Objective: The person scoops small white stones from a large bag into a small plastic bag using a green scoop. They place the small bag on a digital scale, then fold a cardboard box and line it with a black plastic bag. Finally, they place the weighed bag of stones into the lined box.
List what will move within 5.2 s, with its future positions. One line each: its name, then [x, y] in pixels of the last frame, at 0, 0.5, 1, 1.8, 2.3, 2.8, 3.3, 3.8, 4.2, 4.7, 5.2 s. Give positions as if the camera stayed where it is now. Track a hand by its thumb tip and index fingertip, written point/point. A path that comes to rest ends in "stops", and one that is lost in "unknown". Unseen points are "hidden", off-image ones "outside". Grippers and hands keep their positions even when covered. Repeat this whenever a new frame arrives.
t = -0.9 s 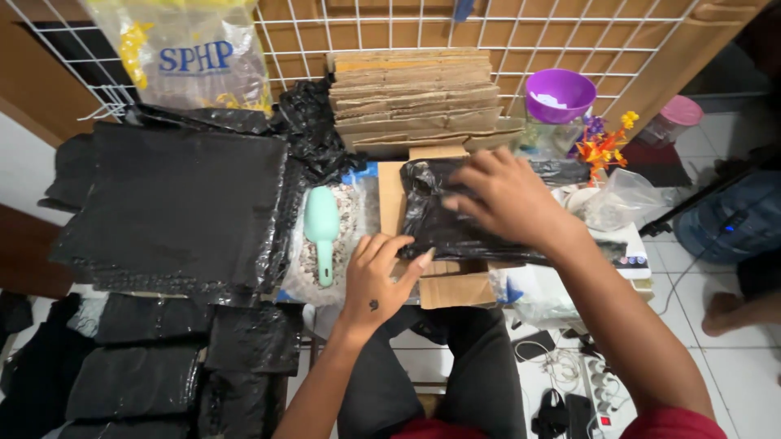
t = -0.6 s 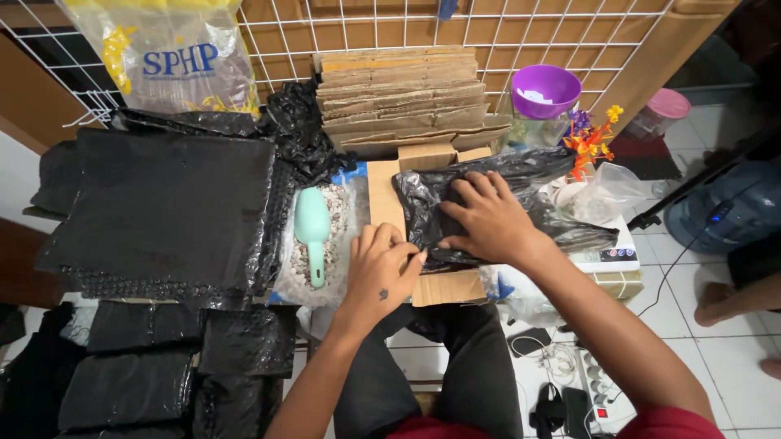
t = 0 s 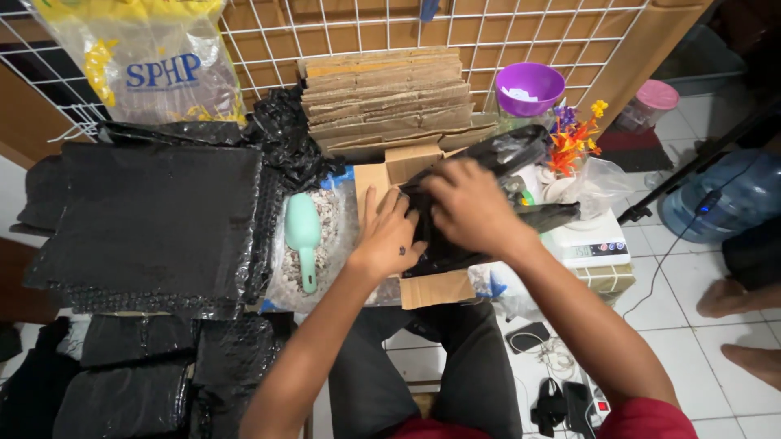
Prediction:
small clear bag of stones: [593, 189] [593, 189] [593, 189] [593, 189] [585, 201] [590, 196] [601, 188] [607, 182] [622, 173] [620, 174] [627, 174]
left hand: [422, 246]/[412, 219] [420, 248]/[411, 212] [427, 206]/[430, 175] [601, 154]/[608, 133] [589, 175]/[581, 165] [590, 174]/[580, 167] [621, 162]/[605, 165] [617, 141]/[633, 137] [618, 121]/[640, 114] [602, 126]/[622, 113] [646, 158]/[641, 145]
right hand: [435, 217]/[430, 190] [446, 209]/[469, 172] [458, 199]/[471, 167] [637, 136]/[646, 124] [611, 188]/[608, 185] [614, 184]/[618, 182] [637, 175]/[629, 172] [633, 164]/[644, 150] [677, 145]/[674, 137] [685, 150]/[690, 142] [680, 147]/[682, 142]

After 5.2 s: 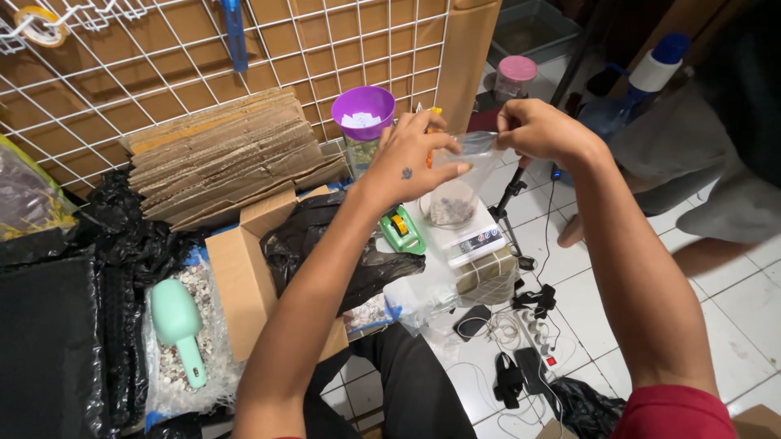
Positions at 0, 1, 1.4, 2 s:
small clear bag of stones: [458, 180] [464, 185] [462, 184] [467, 143]
left hand: [459, 169]/[454, 156] [452, 151]/[436, 154] [451, 152]/[435, 156] [457, 108]/[430, 68]
right hand: [494, 144]/[497, 137] [493, 146]/[496, 134] [485, 168]/[486, 126] [500, 86]/[504, 81]

